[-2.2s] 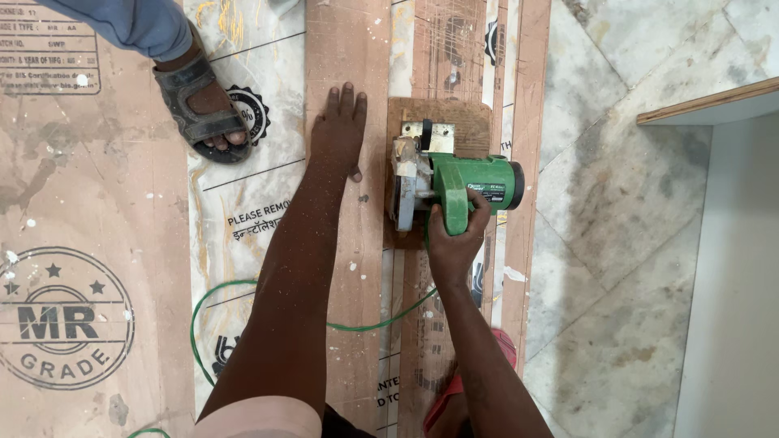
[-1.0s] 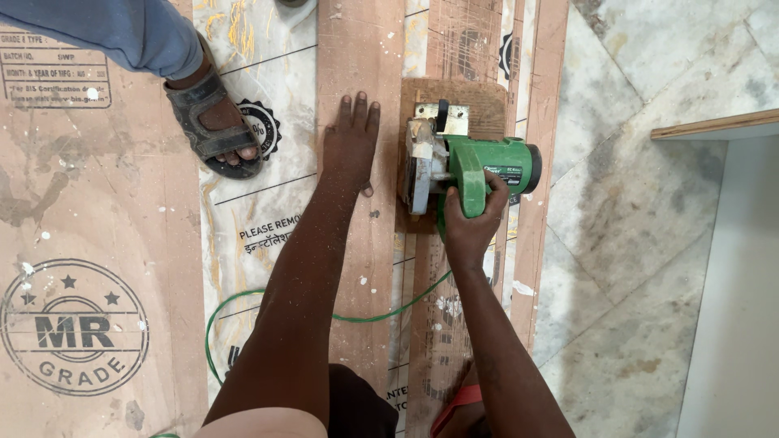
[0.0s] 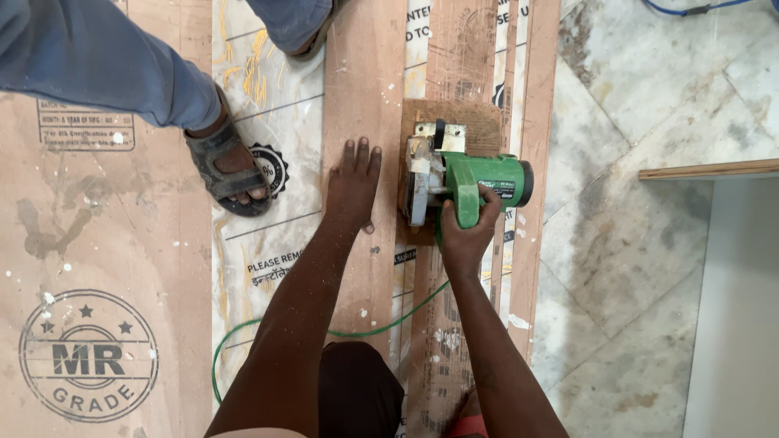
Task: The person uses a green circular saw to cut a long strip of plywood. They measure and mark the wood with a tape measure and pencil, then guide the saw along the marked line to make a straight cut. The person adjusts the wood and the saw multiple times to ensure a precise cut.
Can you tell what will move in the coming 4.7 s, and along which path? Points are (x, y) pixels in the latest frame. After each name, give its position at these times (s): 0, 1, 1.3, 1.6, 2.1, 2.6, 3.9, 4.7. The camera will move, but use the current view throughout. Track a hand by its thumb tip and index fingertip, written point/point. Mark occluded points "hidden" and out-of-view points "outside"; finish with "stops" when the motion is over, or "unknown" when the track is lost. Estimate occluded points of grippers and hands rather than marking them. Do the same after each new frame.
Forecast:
green circular saw: (460, 178) (461, 142) (463, 133) (463, 124) (465, 106) (465, 87) (467, 52) (468, 25)
left hand: (367, 229)/(374, 146) (371, 230)/(374, 147) (375, 169)/(370, 131) (373, 93)/(369, 58) (385, 58)/(381, 14) (390, 40)/(385, 8) (388, 19)/(391, 3) outside
right hand: (448, 202)/(477, 185) (450, 168)/(479, 151) (451, 160)/(480, 142) (451, 152)/(480, 134) (454, 136)/(483, 118) (456, 118)/(483, 101) (459, 81)/(488, 63) (462, 57)/(489, 38)

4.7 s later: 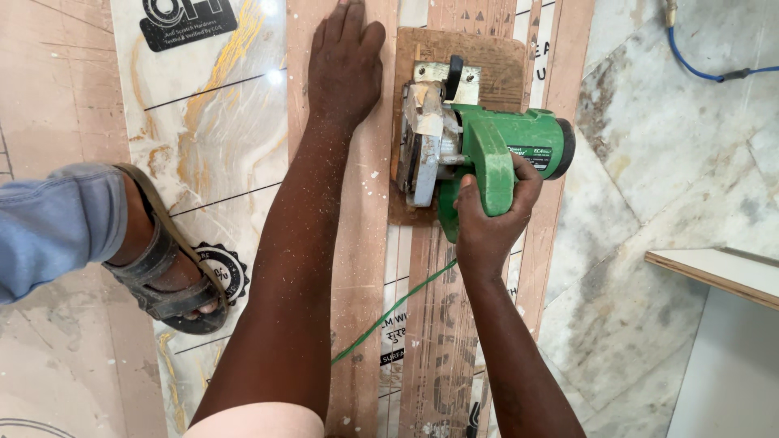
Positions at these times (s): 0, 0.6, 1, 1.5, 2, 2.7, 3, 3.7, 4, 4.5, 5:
green circular saw: (477, 136) (477, 109) (480, 91) (475, 70) (470, 49) (461, 34) (465, 23) (468, 1) outside outside outside
left hand: (369, 54)/(371, 31) (365, 11)/outside (370, 2)/outside (370, 0)/outside (372, 1)/outside outside outside outside outside outside outside
right hand: (468, 178)/(505, 159) (472, 155)/(509, 134) (471, 141)/(509, 119) (475, 116)/(512, 95) (476, 90)/(513, 69) (481, 66)/(523, 38) (482, 55)/(519, 30) (483, 25)/outside (483, 14)/outside outside outside

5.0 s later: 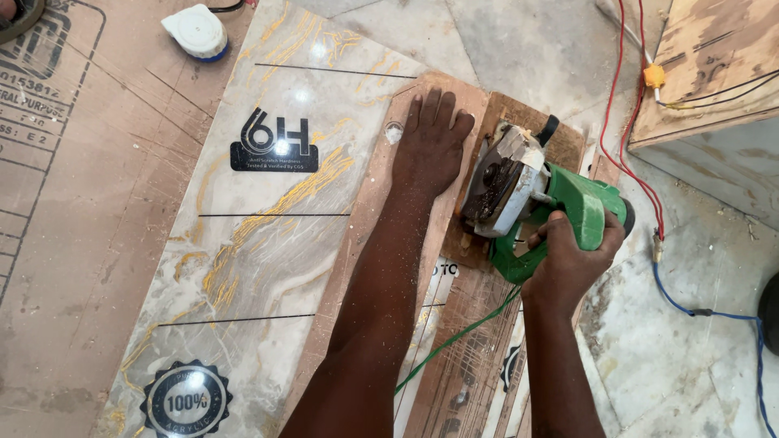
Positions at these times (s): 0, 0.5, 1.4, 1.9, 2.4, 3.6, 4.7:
green circular saw: (538, 190) (534, 183) (534, 166) (538, 160) (540, 154) (544, 140) (550, 123)
right hand: (558, 212)/(592, 206) (560, 204)/(597, 193) (567, 188)/(602, 181) (570, 183)/(605, 175) (572, 175)/(605, 168) (578, 159)/(610, 152) (584, 141)/(616, 128)

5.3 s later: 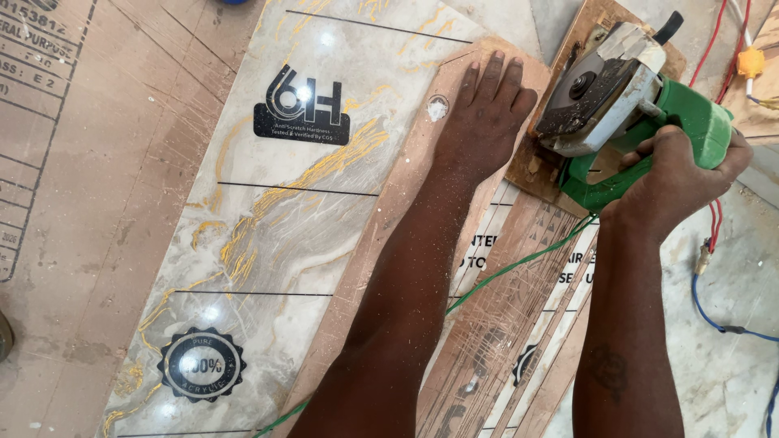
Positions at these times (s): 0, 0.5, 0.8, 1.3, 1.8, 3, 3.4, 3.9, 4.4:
green circular saw: (627, 107) (631, 100) (631, 94) (634, 89) (637, 85) outside outside outside outside
green power cord: (514, 265) (514, 265) (514, 265) (514, 265) (514, 265) (514, 265) outside outside outside
left hand: (512, 109)/(521, 92) (512, 109)/(518, 93) (512, 110)/(518, 92) (513, 111)/(518, 94) (508, 109)/(515, 89) (378, 359)/(404, 320) outside outside outside
right hand: (665, 137)/(716, 119) (667, 131)/(718, 111) (668, 127)/(721, 105) (672, 120)/(721, 101) (682, 109)/(738, 84) outside outside outside outside

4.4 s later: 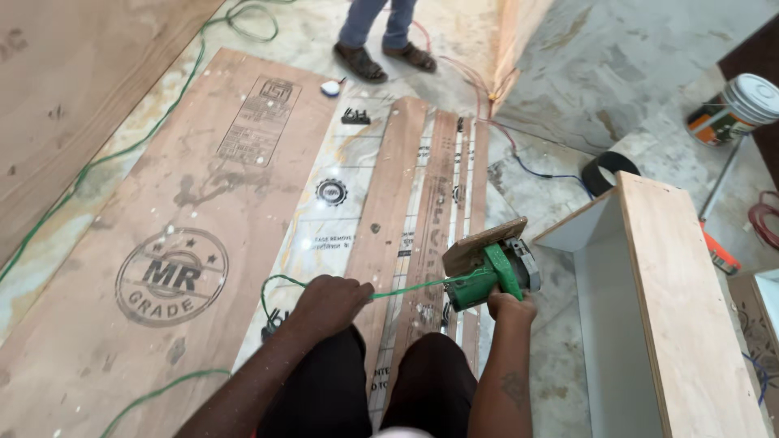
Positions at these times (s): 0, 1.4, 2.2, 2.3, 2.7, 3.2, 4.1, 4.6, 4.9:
green circular saw: (489, 265) outside outside outside hidden outside outside outside outside
right hand: (524, 282)/(520, 276) outside outside outside unknown

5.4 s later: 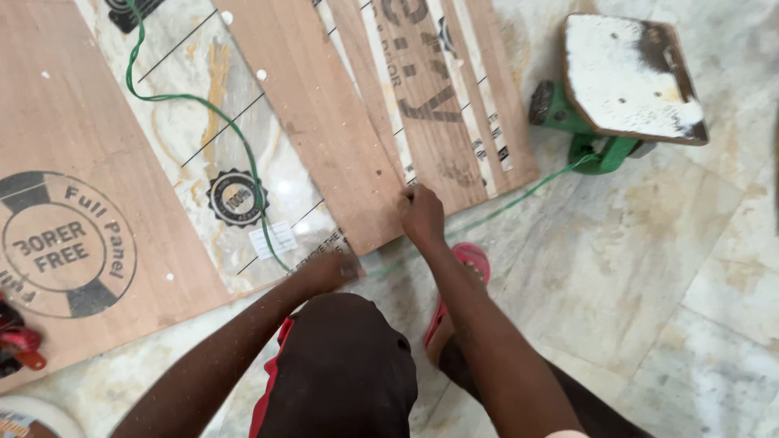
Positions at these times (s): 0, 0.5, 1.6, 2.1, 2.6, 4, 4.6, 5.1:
green power cord: (263, 219) (233, 198) stops
long plain plywood strip: (316, 109) (314, 119) (246, 99) (231, 66) (224, 58) (199, 28) (226, 49) (268, 106)
thin white laminate strip: (388, 91) (388, 91) (390, 84) (437, 55) (456, 41) (438, 9) stops
left hand: (357, 278)/(358, 271) (343, 243)/(334, 234) (355, 187)/(349, 156) (362, 182)/(354, 153) (362, 181)/(354, 151) (362, 237)/(335, 200) (309, 222)/(277, 202) (248, 256)/(205, 249)
right hand: (400, 194)/(404, 192) (410, 217)/(413, 213) (412, 192)/(429, 194) (474, 188)/(489, 183) (484, 175)/(500, 167) (373, 188)/(375, 161) (359, 192)/(368, 171) (359, 198)/(371, 199)

